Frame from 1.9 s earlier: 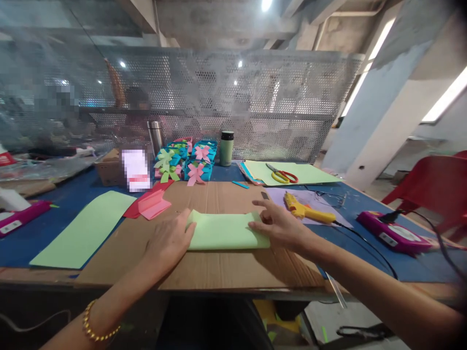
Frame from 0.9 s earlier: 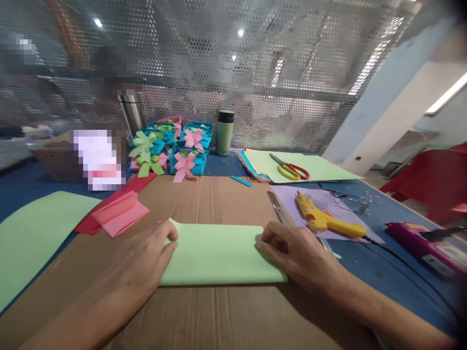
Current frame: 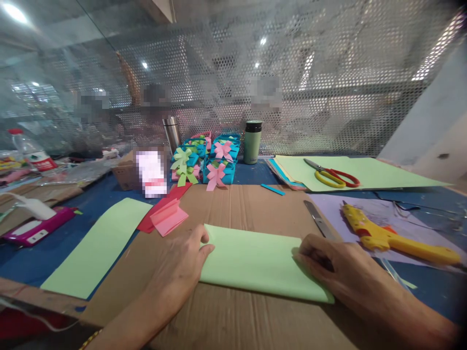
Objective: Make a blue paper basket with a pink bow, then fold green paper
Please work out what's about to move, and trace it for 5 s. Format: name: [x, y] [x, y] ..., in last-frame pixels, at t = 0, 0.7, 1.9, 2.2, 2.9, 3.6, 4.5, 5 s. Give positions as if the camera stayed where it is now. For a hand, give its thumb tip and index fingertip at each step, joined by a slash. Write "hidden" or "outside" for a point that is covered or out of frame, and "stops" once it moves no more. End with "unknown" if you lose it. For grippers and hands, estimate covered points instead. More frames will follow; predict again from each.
light green paper sheet: [257, 262] [256, 261] [256, 264] [256, 264] [251, 267] [255, 264] [263, 263] [269, 265]
left hand: [206, 243]/[205, 244] [201, 240]/[203, 233] [195, 245]/[200, 252] [196, 245]/[200, 254] [199, 247]/[197, 257] [193, 249]/[198, 255] [235, 266]/[215, 243] [258, 283]/[246, 261]
right hand: [298, 254]/[309, 267] [300, 256]/[311, 268] [296, 255]/[307, 267] [298, 255]/[307, 264] [302, 265]/[311, 254] [299, 259]/[309, 254] [300, 254]/[309, 265] [303, 248]/[311, 262]

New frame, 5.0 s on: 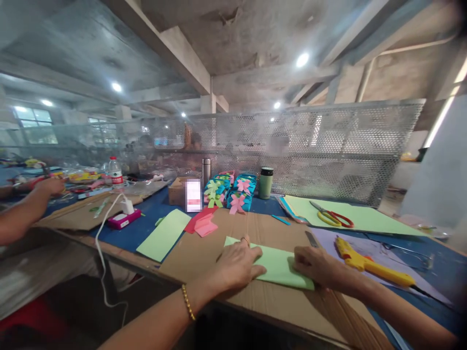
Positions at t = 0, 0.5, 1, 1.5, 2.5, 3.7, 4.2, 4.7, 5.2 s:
light green paper sheet: [273, 264] [265, 262] [265, 264] [262, 263] [259, 262] [256, 261] [255, 259] [256, 257] [256, 255]
left hand: [265, 270]/[257, 259] [261, 269]/[259, 256] [262, 269]/[259, 257] [254, 273]/[242, 251] [234, 307]/[218, 259] outside/[286, 281] outside/[286, 283] outside/[285, 282] [246, 304]/[240, 267]
right hand: [298, 258]/[303, 267] [280, 310]/[284, 310] [271, 314]/[278, 304] [276, 323]/[276, 296] [275, 331]/[276, 292] [277, 260]/[281, 255] [268, 261]/[267, 251] [266, 249]/[267, 241] [276, 243]/[265, 237]

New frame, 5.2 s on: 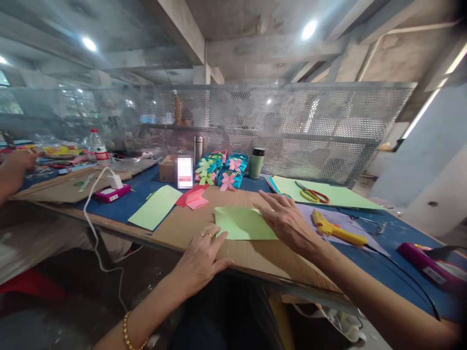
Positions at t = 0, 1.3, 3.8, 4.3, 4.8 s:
light green paper sheet: [245, 224] [247, 234] stops
left hand: [234, 261]/[230, 234] [217, 254]/[225, 256] [213, 235]/[209, 239] [209, 236]/[209, 239] [220, 239]/[230, 240]
right hand: [264, 214]/[254, 209] [290, 269]/[285, 279] unknown

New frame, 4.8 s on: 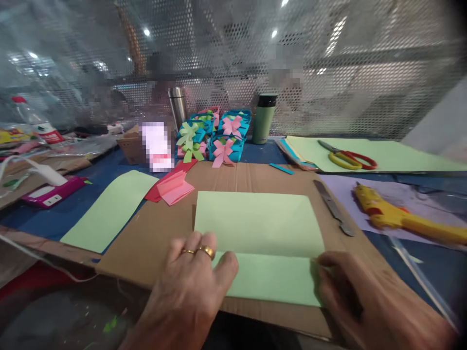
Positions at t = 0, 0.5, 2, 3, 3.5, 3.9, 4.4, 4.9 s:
light green paper sheet: [259, 245] [252, 244] [252, 242] [255, 246] [257, 256] [252, 234] [250, 232] [254, 232]
left hand: [207, 262]/[226, 258] [227, 300]/[239, 263] [251, 334]/[266, 276] [224, 348]/[201, 281] outside/[236, 285] outside/[247, 272] [260, 348]/[238, 267] [266, 320]/[237, 274]

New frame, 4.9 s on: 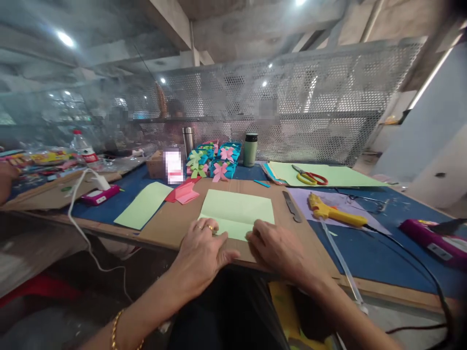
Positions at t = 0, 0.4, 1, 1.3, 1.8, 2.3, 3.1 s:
light green paper sheet: [236, 213] [238, 212] [236, 214] [233, 212] [233, 214] [237, 217] [240, 227]
left hand: [239, 251]/[226, 239] [239, 237]/[225, 235] unknown
right hand: [252, 233]/[256, 240] [252, 232]/[256, 237] [254, 234]/[256, 239] [245, 235]/[253, 236] [255, 247]/[259, 239] [246, 195]/[248, 187] [279, 225]/[281, 228]

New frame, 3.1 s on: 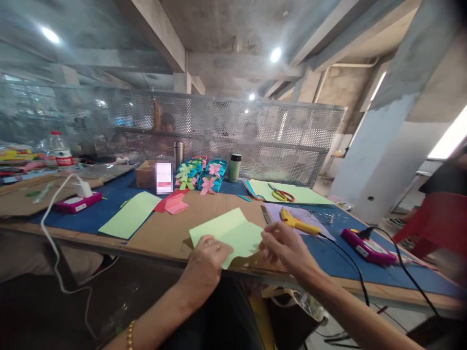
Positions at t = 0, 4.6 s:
light green paper sheet: [228, 234] [217, 236]
left hand: [218, 257]/[235, 254] [207, 281]/[206, 236]
right hand: [259, 232]/[260, 235] [246, 250]/[245, 241]

